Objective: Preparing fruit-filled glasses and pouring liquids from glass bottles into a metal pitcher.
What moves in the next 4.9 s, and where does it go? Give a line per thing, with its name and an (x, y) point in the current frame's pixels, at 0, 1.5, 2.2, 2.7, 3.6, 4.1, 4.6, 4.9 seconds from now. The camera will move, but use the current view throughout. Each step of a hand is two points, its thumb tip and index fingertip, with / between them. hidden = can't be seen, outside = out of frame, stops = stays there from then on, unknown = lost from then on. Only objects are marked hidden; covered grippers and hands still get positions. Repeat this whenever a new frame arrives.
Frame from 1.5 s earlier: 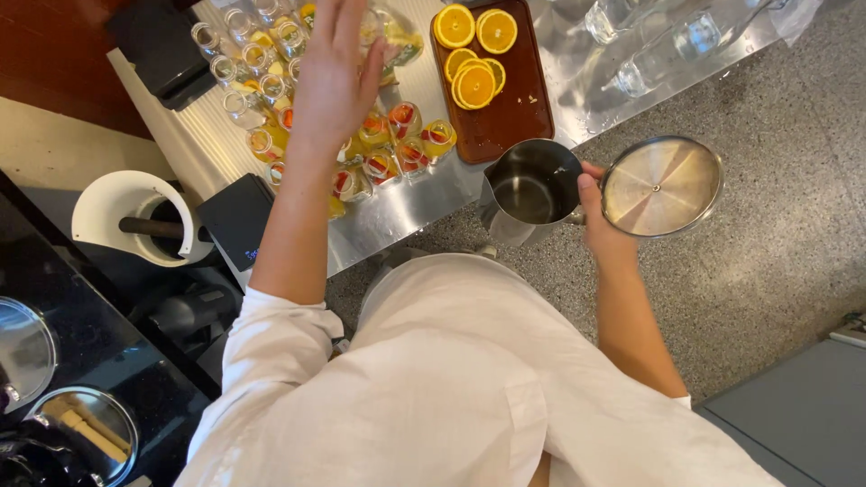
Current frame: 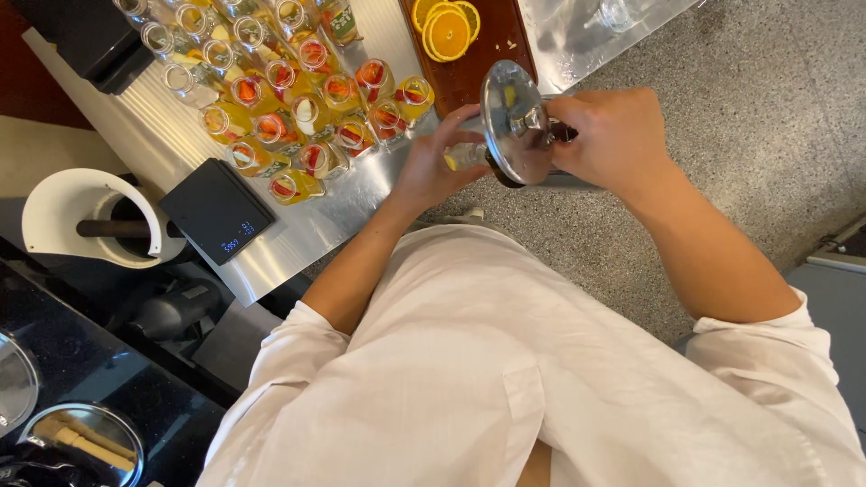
steel pitcher with hinged lid: (555, 146) (575, 150) (583, 150) (589, 151) (590, 154) (573, 157) (540, 155) (538, 138)
small glass bottle with fruit: (463, 153) (459, 156) (459, 159) (460, 162) (464, 165) (464, 162) (438, 142) (394, 99)
left hand: (488, 176)/(477, 106) (491, 173)/(477, 131) (491, 174)/(484, 142) (490, 177)/(480, 143) (494, 177)/(485, 147) (491, 176)/(485, 135) (471, 152)/(449, 89) (419, 84)/(382, 17)
right hand: (545, 136)/(548, 117) (546, 135)/(551, 127) (547, 138)/(555, 128) (547, 139)/(558, 129) (550, 135)/(554, 126) (540, 135)/(546, 125) (595, 123)/(597, 115) (598, 115)/(600, 100)

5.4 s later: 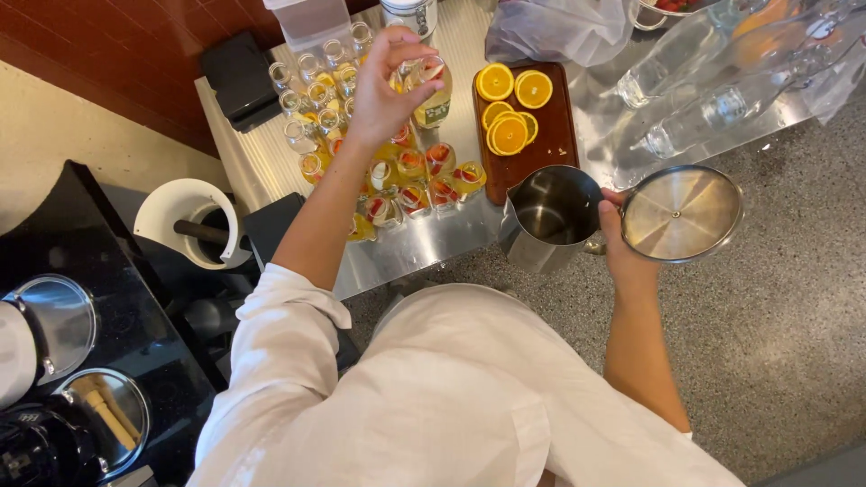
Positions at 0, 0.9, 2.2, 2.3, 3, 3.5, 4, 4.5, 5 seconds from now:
steel pitcher with hinged lid: (551, 218) (558, 222) (532, 218) (534, 217) (564, 205) (588, 220) (618, 233) (628, 226) (632, 224)
small glass bottle with fruit: (430, 92) (446, 113) stops
small glass bottle with fruit: (303, 135) (303, 135) (315, 122) (303, 112) (462, 193) (510, 221) (512, 223) hidden hidden
left hand: (442, 84)/(417, 40) (451, 111)/(439, 91) (334, 129)/(315, 109) (320, 118)/(298, 104) (482, 221)/(481, 192) (525, 244)/(526, 216) (536, 247)/(540, 217) (537, 240)/(537, 207) (539, 242)/(540, 213)
right hand: (604, 204)/(608, 194) (605, 211)/(611, 200) (579, 205)/(584, 194) (581, 207)/(587, 196) (619, 196)/(621, 189) (592, 205)/(603, 196) (592, 221)/(596, 207) (577, 218)/(587, 203) (571, 215)/(584, 199)

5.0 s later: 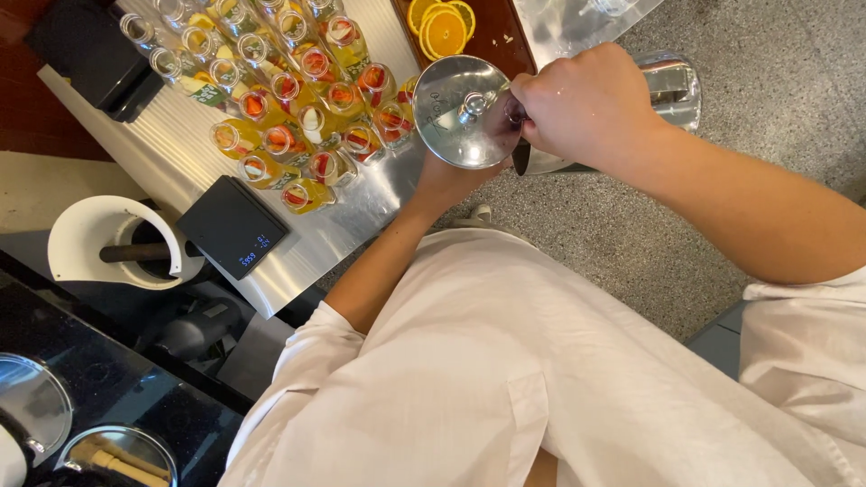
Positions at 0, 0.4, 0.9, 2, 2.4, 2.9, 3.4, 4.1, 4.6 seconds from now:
steel pitcher with hinged lid: (602, 115) (603, 118) (610, 114) (432, 179) (408, 188) (400, 195) (405, 197) (596, 93) (578, 59)
small glass bottle with fruit: hidden hidden (488, 159) (250, 190) (140, 110) (181, 91) (200, 96) (235, 100) (235, 100)
left hand: (507, 164)/(499, 132) (507, 164)/(504, 132) (513, 164)/(503, 113) (233, 180)/(194, 156) (116, 106)/(65, 96) (178, 87)/(142, 73) (206, 98)/(178, 80) (442, 147)/(440, 137) (561, 109)/(568, 107)
right hand: (534, 125)/(544, 102) (531, 124)/(539, 108) (522, 122)/(532, 110) (469, 144)/(466, 135) (441, 163)/(441, 151) (432, 178)/(437, 164) (441, 189)/(446, 177) (622, 107)/(640, 96) (591, 84)/(614, 64)

